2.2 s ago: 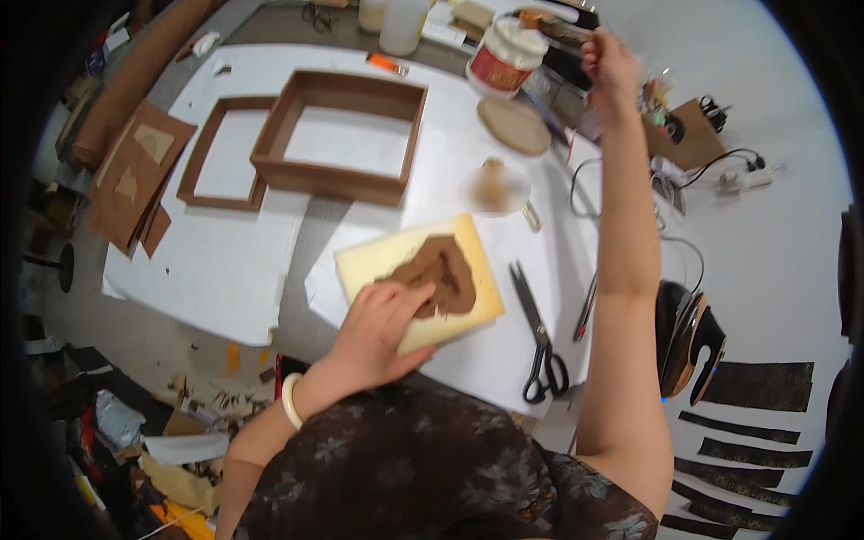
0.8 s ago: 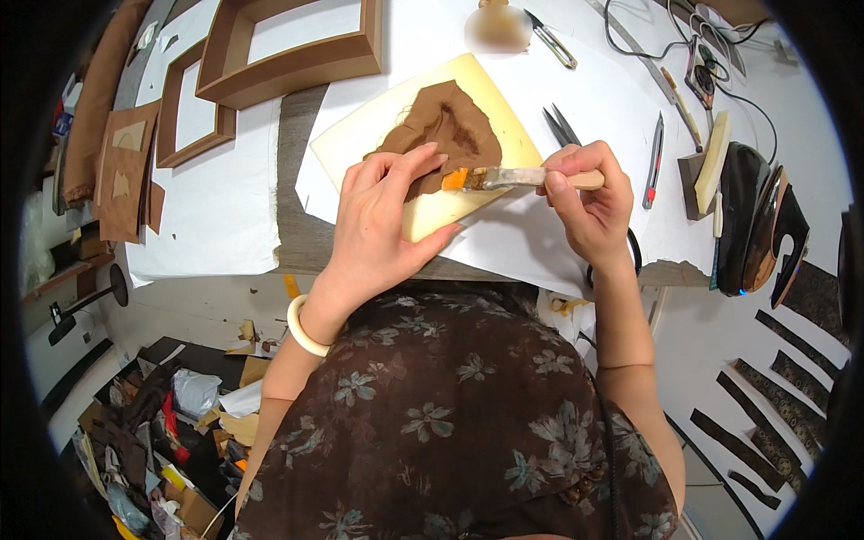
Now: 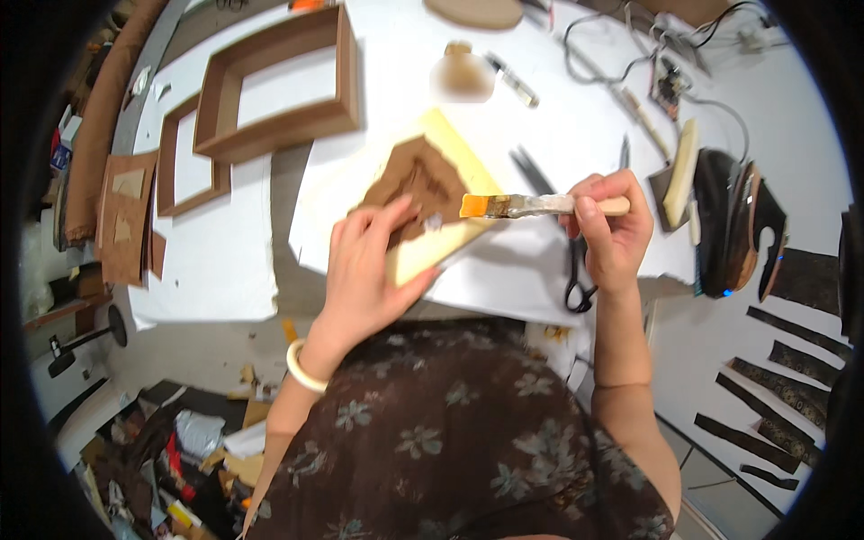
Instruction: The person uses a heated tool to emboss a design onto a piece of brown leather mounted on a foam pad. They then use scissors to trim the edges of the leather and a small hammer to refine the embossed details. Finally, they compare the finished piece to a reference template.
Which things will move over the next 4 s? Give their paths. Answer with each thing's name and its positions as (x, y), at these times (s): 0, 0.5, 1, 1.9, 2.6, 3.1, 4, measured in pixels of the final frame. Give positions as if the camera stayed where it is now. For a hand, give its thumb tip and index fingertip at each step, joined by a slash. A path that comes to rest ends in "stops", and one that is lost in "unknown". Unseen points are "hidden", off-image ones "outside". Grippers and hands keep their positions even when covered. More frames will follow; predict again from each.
yellow foam pad with brown leather lining: (413, 198) (405, 194) (406, 198) (393, 199) (396, 200) (394, 198) (401, 199)
wooden-handled glue brush: (543, 205) outside outside hidden hidden hidden hidden
left hand: (428, 269)/(409, 197) (430, 270)/(410, 202) (437, 273)/(420, 203) (439, 267)/(413, 224) (434, 274)/(415, 217) (431, 279)/(414, 215) (411, 265)/(395, 231)
right hand: (575, 197)/(585, 199) outside outside (455, 223)/(436, 209) (471, 229)/(445, 215) (458, 234)/(435, 213) (591, 258)/(601, 233)

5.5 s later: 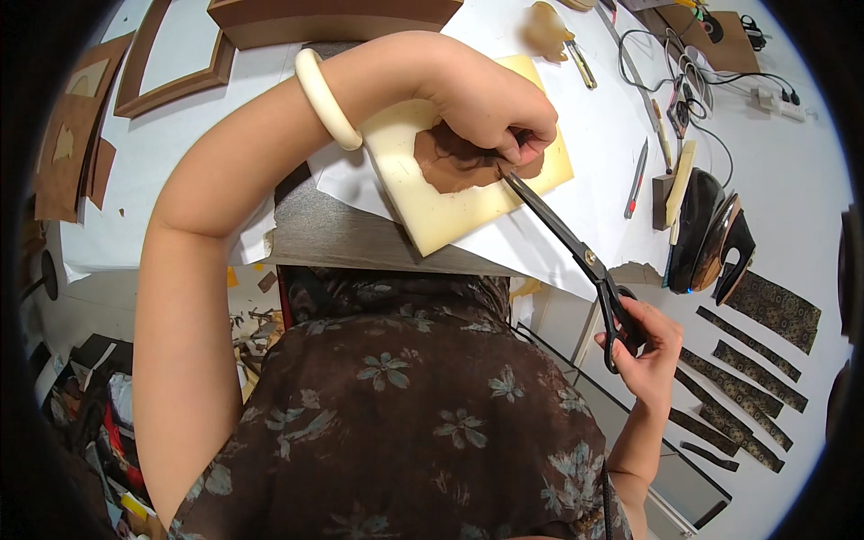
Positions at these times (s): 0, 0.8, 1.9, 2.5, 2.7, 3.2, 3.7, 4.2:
yellow foam pad with brown leather lining: (462, 157) (462, 154) (463, 127) (460, 131) (460, 128) (454, 128) stops
large black scissors: (589, 261) (589, 261) (604, 200) stops
left hand: (504, 159)/(502, 150) (501, 157)/(500, 146) (465, 212)/(477, 188) (465, 209)/(473, 185) (465, 214)/(481, 183) (474, 227)/(493, 178) (476, 226)/(492, 185) (475, 227)/(493, 172)
right hand: (604, 338)/(617, 303) (609, 332)/(620, 301) (504, 180)/(519, 169) (486, 178)/(506, 177) (489, 176)/(506, 178) (507, 171)/(519, 163) (505, 176)/(503, 155) (507, 198)/(505, 175)

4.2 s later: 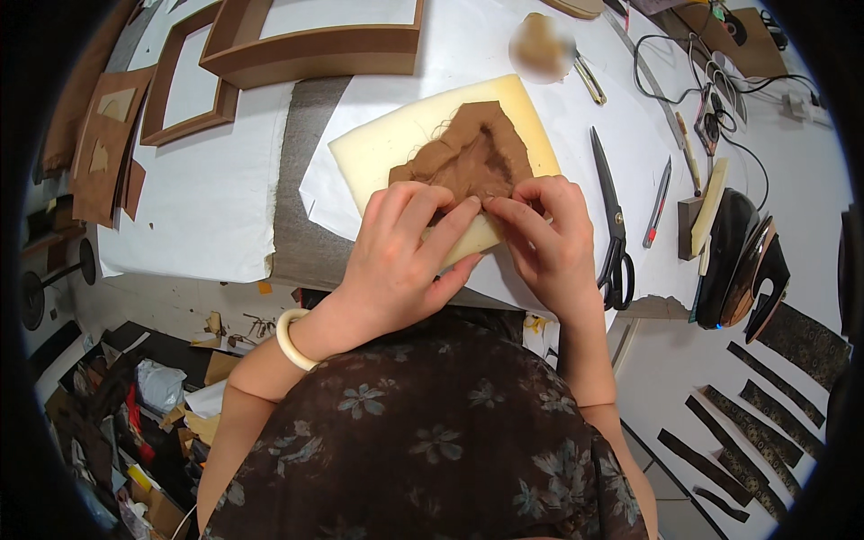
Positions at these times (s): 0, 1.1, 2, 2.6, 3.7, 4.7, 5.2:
yellow foam pad with brown leather lining: (447, 162) (452, 173) (452, 173) (455, 157) (455, 163) (476, 159) (497, 181)
large black scissors: (616, 223) (615, 220) (619, 273) (558, 303) (546, 303) (601, 274) (600, 267)
left hand: (466, 257)/(478, 203) (454, 234)/(454, 197) (494, 168)/(493, 154) (473, 214)/(482, 195) (463, 226)/(485, 205) (485, 200)/(486, 195) (402, 214)/(403, 211)
right hand: (501, 228)/(495, 204) (615, 255)/(616, 236) (595, 352)/(624, 319) (578, 379)/(577, 351) (568, 383)/(568, 355) (582, 344)/(594, 321) (583, 336)/(594, 313)

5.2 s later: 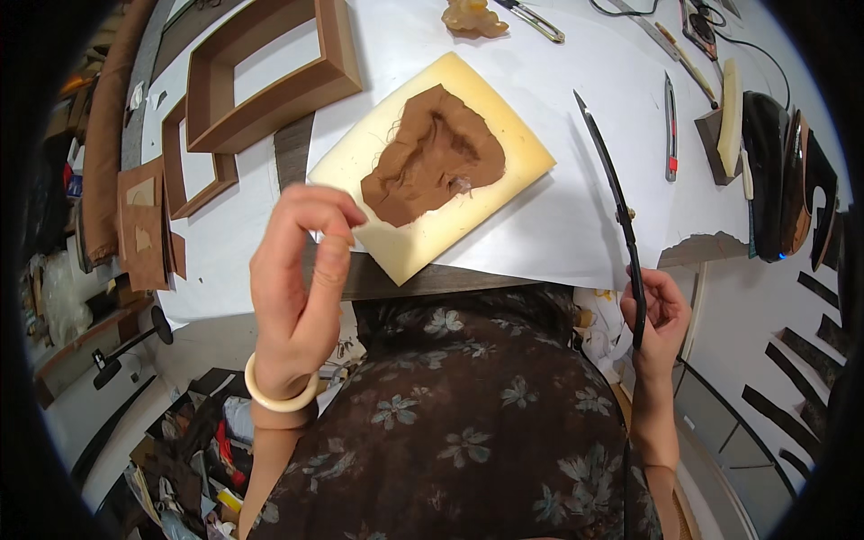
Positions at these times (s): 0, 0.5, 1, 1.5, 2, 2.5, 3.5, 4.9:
yellow foam pad with brown leather lining: (432, 162) (456, 183) (450, 185) (432, 163) (432, 163) (432, 163) (432, 163) (269, 110)
large black scissors: (624, 216) (619, 206) (616, 203) (623, 208) (578, 259) (630, 224) (624, 189) (498, 267)
left hand: (348, 223)/(350, 220) (463, 151)/(462, 144) (451, 161)/(464, 158) (298, 255)/(305, 248) (331, 328)/(320, 314) (395, 196)/(376, 172) (273, 266)/(275, 273) (270, 231)/(138, 246)
right hand: (623, 297)/(631, 269) (609, 291)/(622, 262) (602, 290)/(617, 260) (609, 290)/(623, 261) (619, 336)/(619, 300) (640, 304)/(637, 282) (606, 267)/(612, 244) (559, 345)/(528, 298)

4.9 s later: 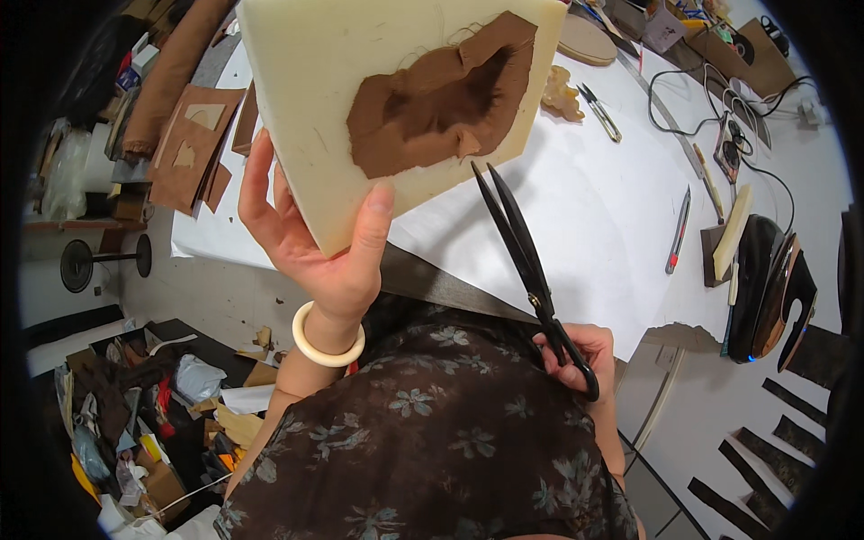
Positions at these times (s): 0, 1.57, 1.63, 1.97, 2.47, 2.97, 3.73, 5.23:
yellow foam pad with brown leather lining: (412, 101) (399, 107) (399, 107) (400, 110) (399, 112) (472, 152) (505, 216) (506, 230)
large black scissors: (536, 290) (532, 280) (532, 281) (531, 282) (529, 282) (650, 239) (650, 230) (650, 230)
left hand: (382, 192)/(251, 138) (394, 207)/(248, 163) (393, 207)/(248, 165) (391, 212)/(245, 171) (391, 216)/(245, 170) (397, 168)/(363, 122) (494, 296)/(514, 205) (495, 254)/(505, 245)
right hand: (557, 374)/(536, 334) (549, 364)/(531, 329) (549, 365)/(531, 330) (544, 364)/(530, 331) (542, 366)/(530, 331) (637, 287)/(652, 277) (505, 263)/(513, 244) (566, 223)/(581, 207)

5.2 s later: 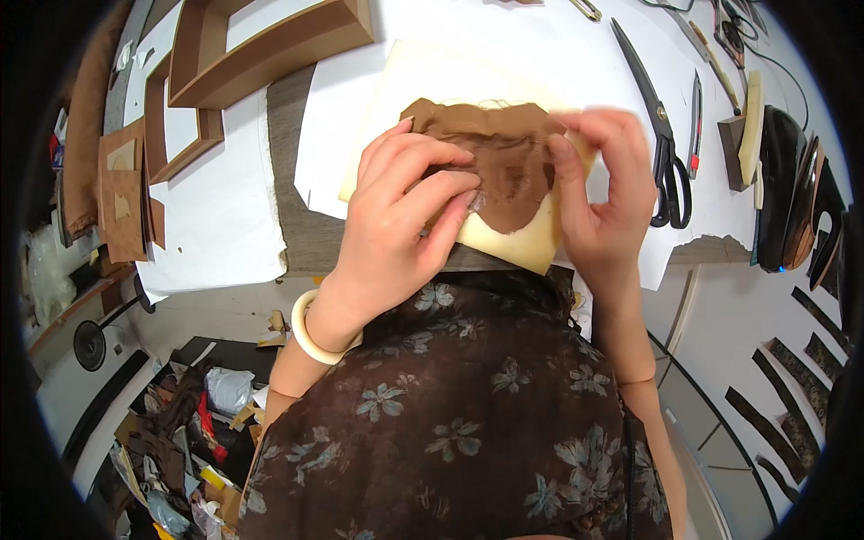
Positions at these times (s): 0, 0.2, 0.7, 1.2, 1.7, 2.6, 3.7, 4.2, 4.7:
yellow foam pad with brown leather lining: (473, 157) (470, 162) (420, 169) (418, 169) (418, 168) (416, 170) (430, 163) (429, 168) (445, 177)
left hand: (461, 196)/(469, 184) (441, 194)/(455, 181) (374, 194)/(366, 187) (375, 191)/(363, 195) (370, 190)/(359, 194) (379, 181)/(367, 190) (382, 185)/(368, 194) (378, 187)/(360, 180) (398, 171)/(359, 139)
right hand: (547, 138)/(564, 113) (538, 147)/(555, 94) (507, 185)/(519, 150) (483, 196)/(490, 163) stops

